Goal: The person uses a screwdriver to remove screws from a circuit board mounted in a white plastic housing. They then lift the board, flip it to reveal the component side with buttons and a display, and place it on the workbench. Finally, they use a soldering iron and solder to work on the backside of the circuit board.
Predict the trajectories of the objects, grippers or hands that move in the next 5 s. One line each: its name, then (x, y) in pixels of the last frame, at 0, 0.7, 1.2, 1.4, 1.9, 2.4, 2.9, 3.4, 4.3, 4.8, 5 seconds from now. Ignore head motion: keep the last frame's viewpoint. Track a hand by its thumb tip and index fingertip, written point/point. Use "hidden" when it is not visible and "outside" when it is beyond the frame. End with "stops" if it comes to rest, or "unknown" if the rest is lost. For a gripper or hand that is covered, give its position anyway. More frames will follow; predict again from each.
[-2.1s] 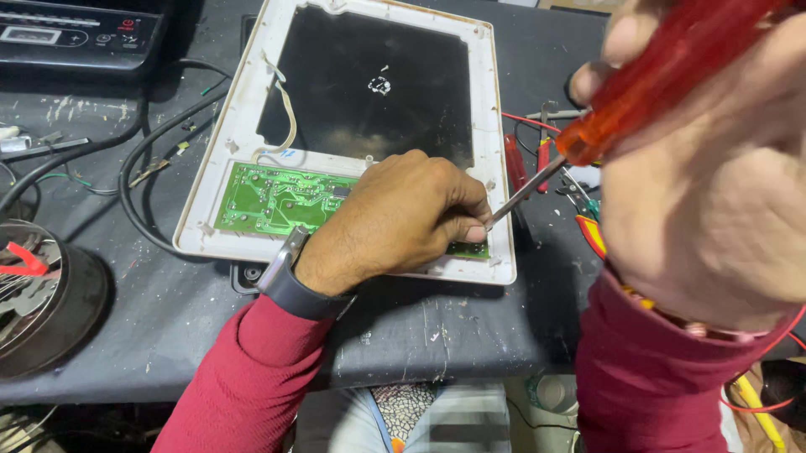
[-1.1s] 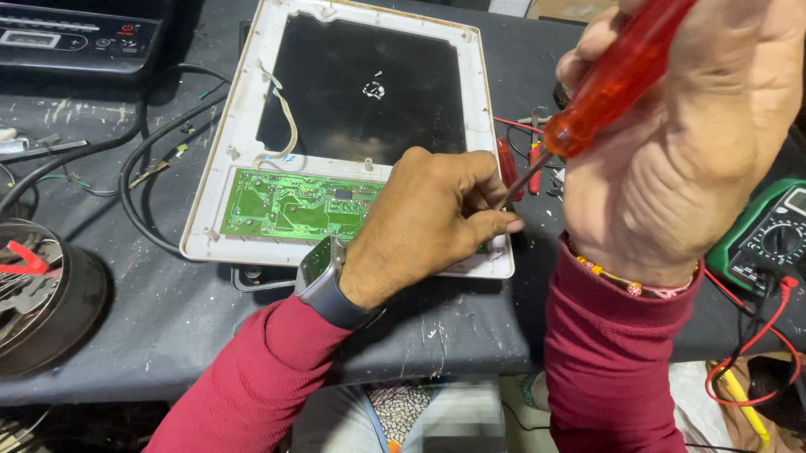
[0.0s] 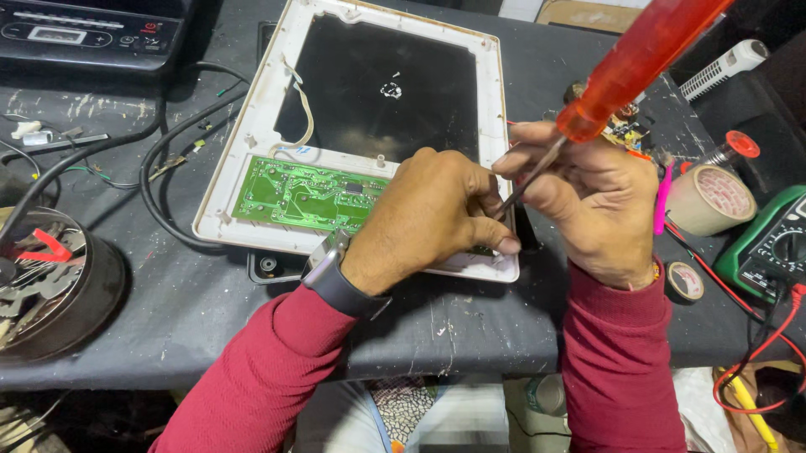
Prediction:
large red-handled screwdriver: (592, 111) (740, 62) (730, 76) (741, 73) (536, 36) (415, 58) (405, 96) (353, 72) (298, 77) (346, 79) (333, 78)
left hand: (509, 245)/(491, 218) (476, 243)/(481, 228) (501, 140)/(440, 132) (362, 158)/(327, 147) (289, 212)/(262, 187) (299, 164)/(298, 151) (318, 200)/(317, 183) (334, 203)/(332, 193) (331, 197)/(341, 181) (344, 191)/(330, 176) (335, 199)/(343, 181)
right hand: (525, 186)/(531, 143) (670, 109)/(668, 86) (663, 114)/(665, 94) (666, 116)/(667, 99) (458, 109)/(487, 72) (359, 132)/(381, 99) (351, 167)/(362, 129) (323, 131)/(333, 71) outside (317, 136)/(329, 66) (316, 127)/(318, 77)

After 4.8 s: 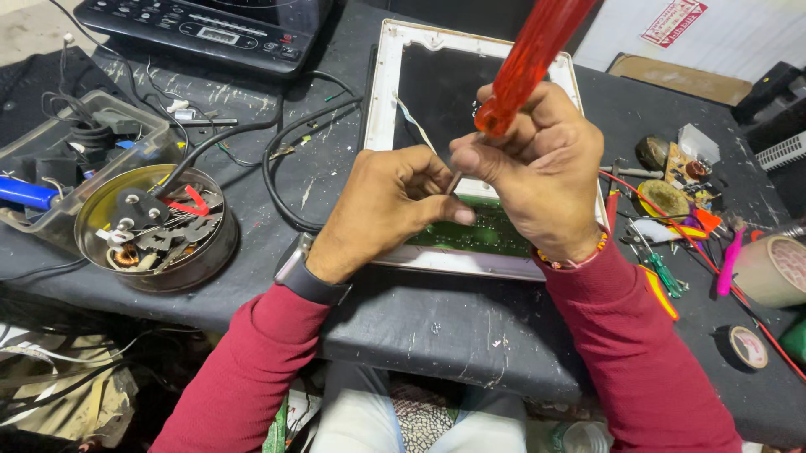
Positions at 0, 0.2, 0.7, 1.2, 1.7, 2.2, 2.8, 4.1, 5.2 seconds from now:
large red-handled screwdriver: (499, 111) (489, 108) (506, 110) (727, 46) (709, 61) (532, 87) (493, 72) (480, 84) (485, 77)
left hand: (461, 206)/(449, 191) (455, 211)/(462, 197) (471, 224)/(450, 191) (472, 216)/(449, 209) (460, 115)/(451, 108) (394, 175)/(397, 171) (409, 183)/(411, 165) (365, 195)/(408, 166) (433, 189)/(434, 175)
right hand: (460, 154)/(485, 98) (463, 147)/(475, 105) (475, 160)/(476, 121) (664, 91)/(657, 68) (633, 99)/(642, 82) (467, 128)/(489, 106) (432, 130)/(460, 98) outside (588, 35)/(465, 73)

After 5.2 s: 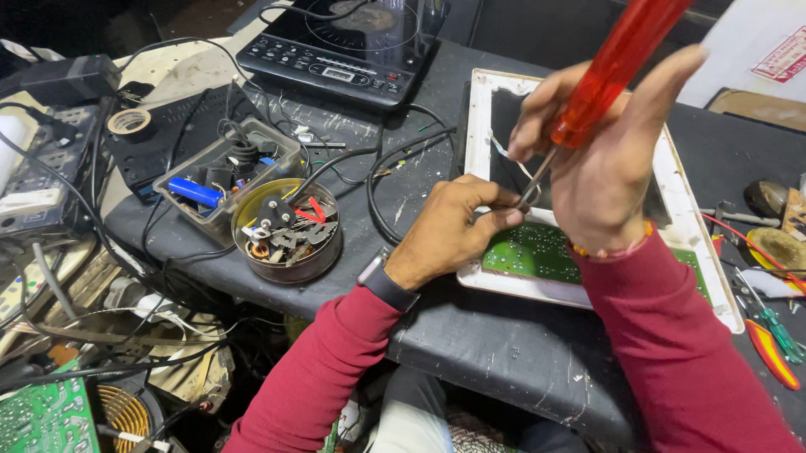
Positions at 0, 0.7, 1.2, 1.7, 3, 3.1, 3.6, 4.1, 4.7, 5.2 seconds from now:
large red-handled screwdriver: (577, 123) (587, 115) (569, 121) (729, 101) (566, 139) (567, 143) (584, 171) (640, 186) (598, 179) (594, 175)
left hand: (516, 218)/(518, 206) (517, 220)/(517, 202) (516, 238)/(516, 222) (548, 232)/(530, 218) (505, 243)/(507, 236) (504, 245)/(505, 238) (514, 256)/(510, 244) (519, 265)/(518, 254) (525, 266)/(529, 250) (529, 258)/(518, 248)
right hand: (679, 90)/(557, 119) (537, 176)/(541, 142) (536, 185)/(539, 152) (719, 110)/(719, 87) (532, 193)/(538, 166) (536, 199)/(541, 168) (541, 228)/(540, 198) (742, 154)/(690, 115) (735, 29)/(594, 118) (698, 41)/(579, 86)

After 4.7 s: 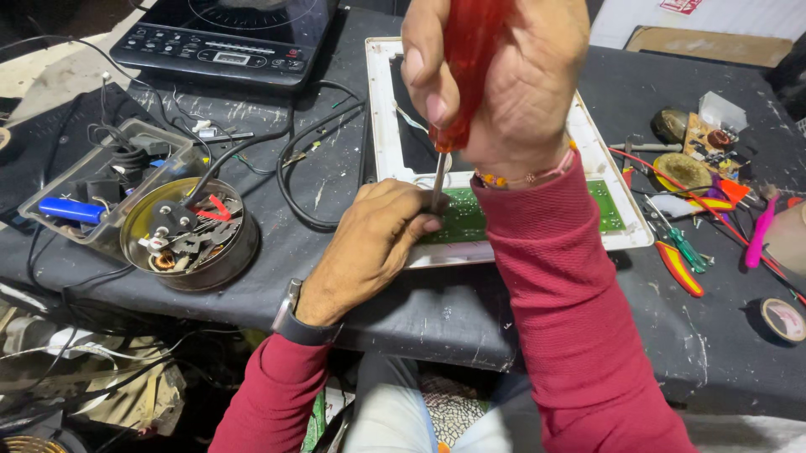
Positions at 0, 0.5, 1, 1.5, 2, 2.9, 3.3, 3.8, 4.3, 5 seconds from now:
large red-handled screwdriver: (453, 120) (451, 116) (464, 116) (466, 127) outside (642, 142) (607, 148) stops
green and orange control circuit board: (472, 214) (472, 214) (472, 214) (472, 214) (472, 214) (523, 215) (622, 81) (657, 81) (695, 110) (671, 93)
white plastic cooktop cover with black glass: (460, 157) (460, 157) (460, 157) (460, 157) (460, 157) (460, 157) (460, 157) (498, 150) (494, 137) (443, 139)
left hand: (436, 223)/(438, 208) (440, 215)/(429, 208) (455, 226)/(427, 211) (448, 242)/(437, 216) (472, 222)/(446, 214) (513, 245)/(539, 157) (567, 130)/(612, 21) (575, 291)/(601, 222) (502, 242)/(520, 216) (399, 151)/(404, 132)
right hand: outside/(443, 59) outside/(419, 28) (437, 167)/(448, 129) (450, 187)/(445, 142) (763, 74)/(765, 51) (646, 176)/(660, 161) (758, 107)/(689, 120) (746, 123)/(738, 114) (735, 131)/(726, 130) (727, 126)/(711, 124)

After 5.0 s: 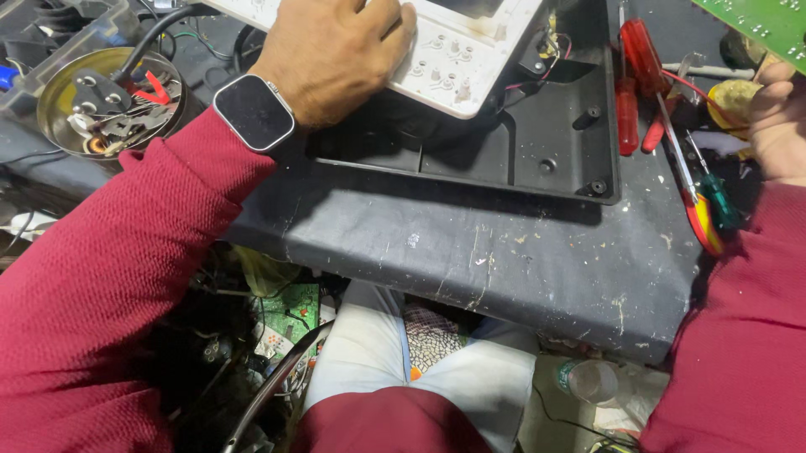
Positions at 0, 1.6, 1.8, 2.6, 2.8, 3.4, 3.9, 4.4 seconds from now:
green and orange control circuit board: (768, 23) hidden hidden (565, 134) (582, 121) (624, 105) outside (494, 35)
white plastic cooktop cover with black glass: (435, 31) hidden hidden outside outside stops

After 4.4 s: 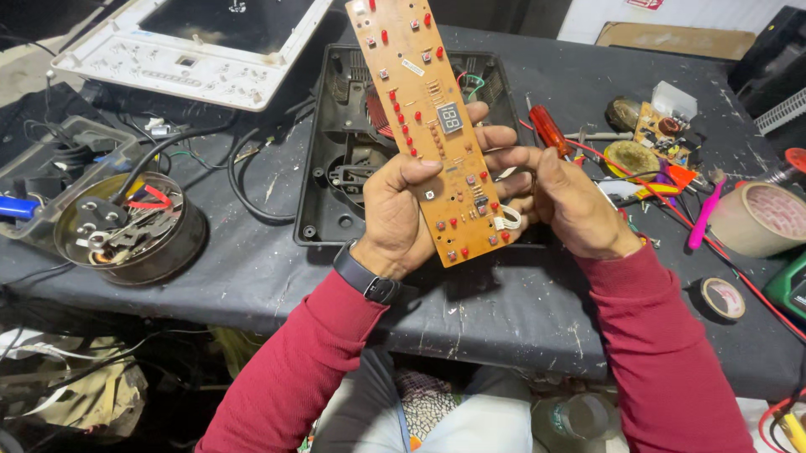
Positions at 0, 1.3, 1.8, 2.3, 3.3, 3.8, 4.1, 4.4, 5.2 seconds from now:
green and orange control circuit board: (428, 126) (453, 181) (463, 194) (439, 235) (442, 243) (409, 235) stops
left hand: (430, 166)/(482, 107) (489, 239)/(509, 168) (496, 247)/(512, 182) (497, 285)/(489, 223) (492, 286)/(490, 256) unknown
right hand: (553, 155)/(490, 168) (624, 123)/(642, 99) (613, 123)/(597, 137) (593, 127)/(590, 129) (483, 125)/(484, 122) (475, 131)/(480, 124) (473, 129)/(478, 126) (480, 134)/(478, 128) (485, 131)/(483, 124)

